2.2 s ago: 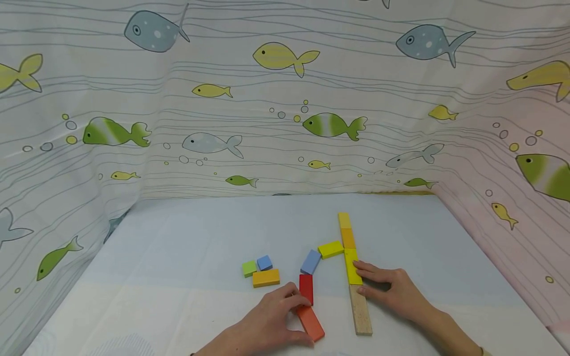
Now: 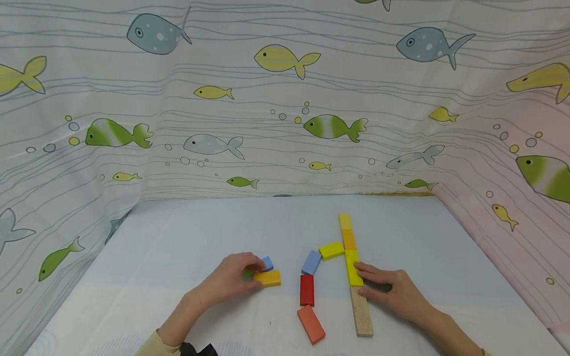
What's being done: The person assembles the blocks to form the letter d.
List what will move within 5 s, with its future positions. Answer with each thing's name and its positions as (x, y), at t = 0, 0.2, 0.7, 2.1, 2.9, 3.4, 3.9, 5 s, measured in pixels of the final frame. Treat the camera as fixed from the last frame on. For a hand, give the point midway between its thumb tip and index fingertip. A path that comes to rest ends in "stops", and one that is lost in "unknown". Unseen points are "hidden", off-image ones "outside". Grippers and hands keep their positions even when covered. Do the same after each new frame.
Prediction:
orange rectangular block: (267, 278) (268, 278) (268, 279) (274, 284) (309, 306) (332, 328) (345, 346) (340, 344)
left hand: (258, 280) (258, 281) (258, 283) (264, 287) (300, 309) (323, 329) (334, 347) (333, 347)

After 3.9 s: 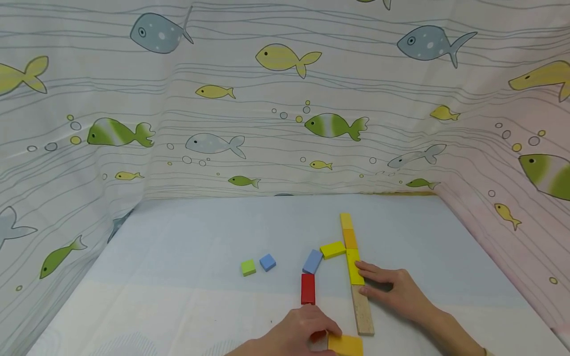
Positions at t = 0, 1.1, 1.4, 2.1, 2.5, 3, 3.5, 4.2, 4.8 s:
left hand: (335, 346) (334, 345) (333, 345) (332, 346) (321, 322) (277, 273) (251, 263) (245, 268) (245, 267)

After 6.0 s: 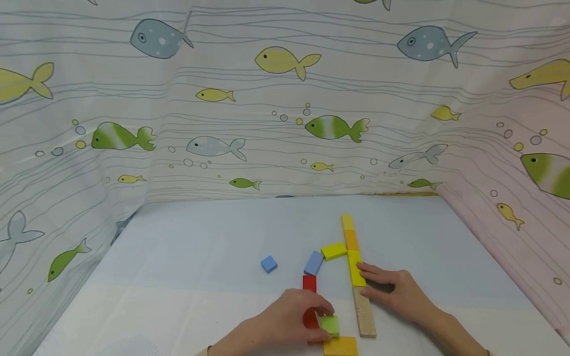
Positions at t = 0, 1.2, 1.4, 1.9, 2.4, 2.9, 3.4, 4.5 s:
small green square block: (330, 325) (364, 347) stops
left hand: (329, 327) (361, 352) (360, 352) (356, 354) (353, 345) (314, 290) (279, 268) (267, 262)

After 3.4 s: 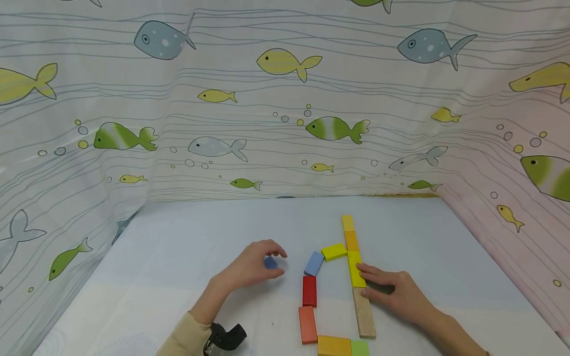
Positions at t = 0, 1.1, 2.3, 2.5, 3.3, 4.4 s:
small blue square block: (270, 263) (269, 260) (340, 300) (357, 327) (381, 352) (377, 349)
left hand: (280, 268) (267, 262) (338, 305) (357, 332) outside outside

